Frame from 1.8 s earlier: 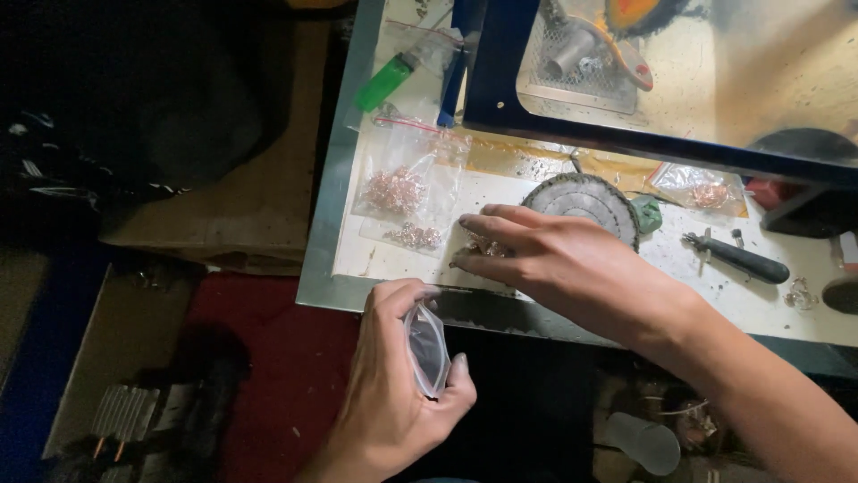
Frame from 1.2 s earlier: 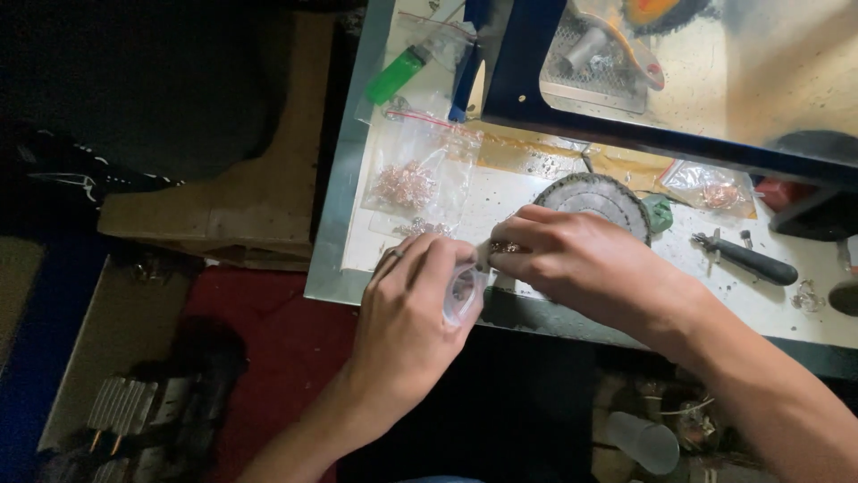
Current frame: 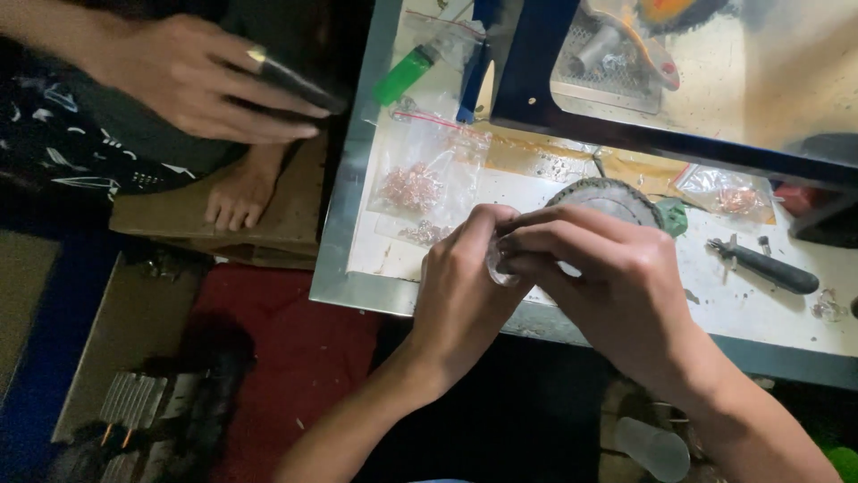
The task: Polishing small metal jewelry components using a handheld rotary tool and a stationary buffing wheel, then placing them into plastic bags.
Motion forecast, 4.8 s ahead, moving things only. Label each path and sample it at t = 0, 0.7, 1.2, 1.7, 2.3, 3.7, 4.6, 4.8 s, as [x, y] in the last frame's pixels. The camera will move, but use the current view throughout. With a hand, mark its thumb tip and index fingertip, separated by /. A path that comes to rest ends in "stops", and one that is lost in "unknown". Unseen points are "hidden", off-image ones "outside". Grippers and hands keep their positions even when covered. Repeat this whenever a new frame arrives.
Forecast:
small clear zip bag: [501, 262] [408, 268] [365, 291] [404, 292] [423, 284] [493, 269] [486, 228] [485, 225]
pile of small copper jewelry pieces: hidden [407, 278] [364, 301] [392, 302] [415, 292] hidden hidden hidden
left hand: [533, 257]/[515, 228] [464, 256]/[431, 220] [414, 277]/[378, 246] [441, 282]/[414, 248] [463, 275]/[438, 238] [532, 280]/[521, 219] [469, 224]/[458, 201] [453, 217]/[450, 195]
right hand: [510, 257]/[510, 244] [551, 247]/[505, 211] [512, 255]/[490, 246] [513, 278]/[466, 265] [539, 277]/[484, 265] [519, 270]/[500, 256] [517, 225]/[521, 186] [519, 224]/[524, 188]

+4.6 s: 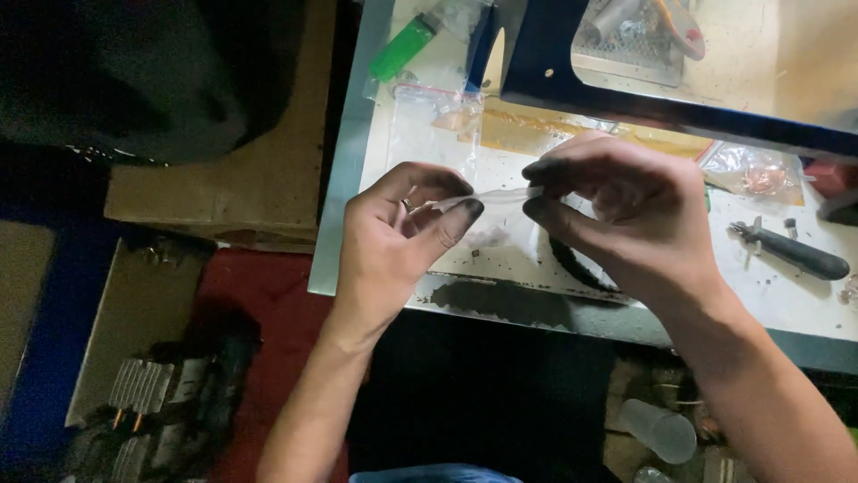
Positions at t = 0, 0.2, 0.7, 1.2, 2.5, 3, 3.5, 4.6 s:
small clear zip bag: [493, 215] [492, 212] [489, 207] [481, 211] [417, 196] stops
clear zip bag with red seal: [753, 170] [753, 170] [753, 170] [753, 170] [753, 170] [726, 243] [695, 322] [685, 278]
left hand: [476, 214]/[465, 189] [459, 206]/[456, 182] [460, 197]/[442, 169] [467, 209]/[454, 167] [461, 263]/[450, 250] [469, 291]/[459, 266] [708, 338]/[722, 315] [694, 316]/[693, 295]
right hand: [529, 215]/[534, 172] [531, 213]/[537, 174] [519, 209]/[524, 159] [492, 211]/[502, 156] outside/[856, 250] [746, 153]/[759, 178] [793, 329]/[752, 324] [662, 323]/[681, 316]

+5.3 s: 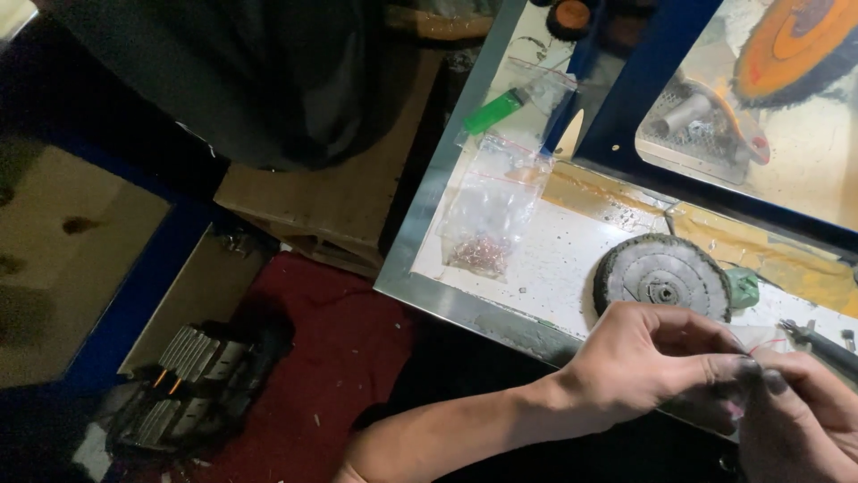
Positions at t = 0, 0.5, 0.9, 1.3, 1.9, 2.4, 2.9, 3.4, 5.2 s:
clear zip bag with red seal: [740, 376] [763, 385] [774, 362] [805, 391] [810, 382] [777, 370] [754, 374] [768, 373] outside
bunch of rose-gold rings: hidden hidden hidden outside [763, 368] [750, 363] [738, 358] [726, 354] [721, 359]
gray round buffing wheel: [662, 290] [662, 290] [662, 290] [662, 290] [646, 297] [648, 299] [647, 298] [648, 299] [641, 303]
left hand: [736, 374]/[746, 353] [744, 358]/[774, 333] [760, 324]/[779, 313] [698, 383]/[760, 299] [667, 372]/[703, 268] [675, 372]/[696, 271] [677, 373]/[695, 270] [676, 373]/[693, 271] [671, 368]/[701, 276]
right hand: [773, 377]/[750, 376] [784, 400]/[782, 403] [759, 399]/[822, 339] [849, 429]/outside [792, 410]/outside [780, 372]/[776, 344] [811, 401]/[730, 352] [776, 381]/[756, 343] outside

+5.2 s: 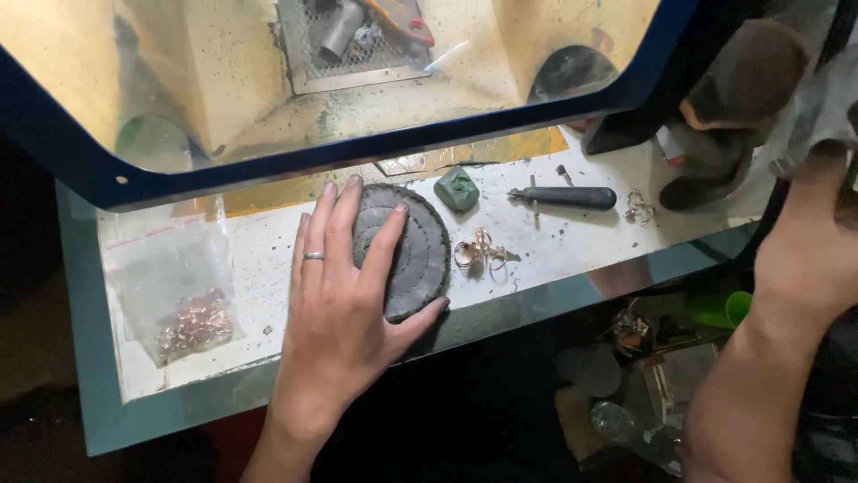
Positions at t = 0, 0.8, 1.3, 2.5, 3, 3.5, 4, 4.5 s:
clear zip bag with red seal: [815, 114] [723, 74] stops
right hand: [807, 149]/[823, 164] [836, 138]/[799, 144] outside unknown

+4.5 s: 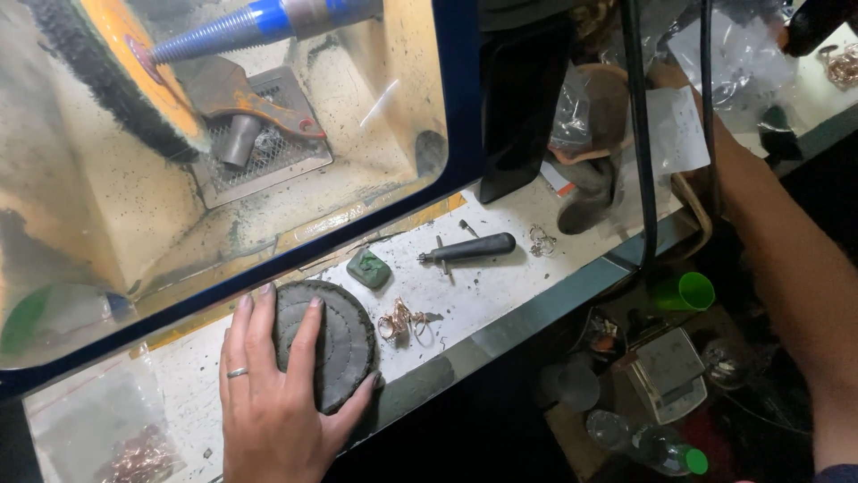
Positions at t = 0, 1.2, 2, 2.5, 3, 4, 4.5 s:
right hand: [711, 84]/[709, 80] [726, 72]/[716, 64] [740, 75]/[725, 62] [690, 99]/[697, 86] [662, 90]/[662, 74] [716, 85]/[724, 71] [719, 146]/[702, 106]

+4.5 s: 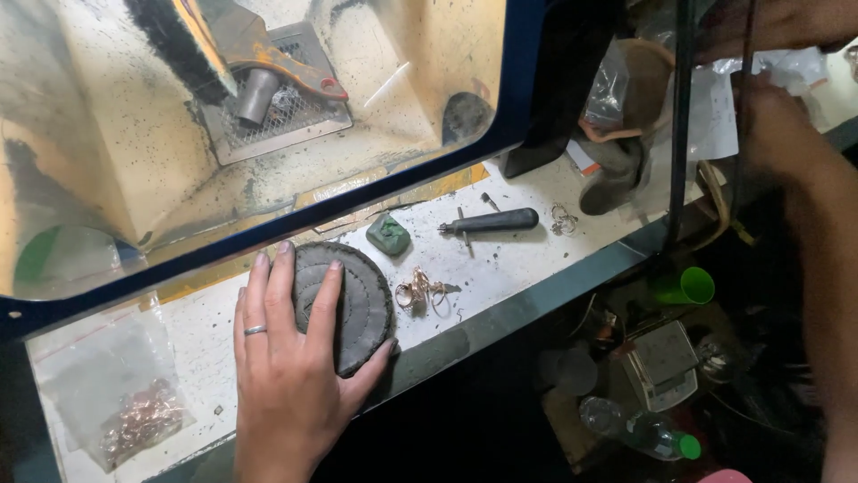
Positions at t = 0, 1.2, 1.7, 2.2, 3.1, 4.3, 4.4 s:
small polishing brush bit: hidden [773, 96] [789, 101] [615, 291] [499, 318] [477, 287] [477, 287]
left hand: [388, 339]/[333, 268] [388, 344]/[334, 272] [386, 342]/[333, 274] [385, 345]/[329, 273] [387, 347]/[325, 275] [392, 363]/[332, 300] [372, 406]/[336, 362]
right hand: [739, 138]/[726, 97] [742, 96]/[760, 84] [785, 96]/[789, 107] [595, 276]/[604, 279] [500, 299]/[496, 302] [571, 289]/[558, 264] [561, 291]/[550, 263]

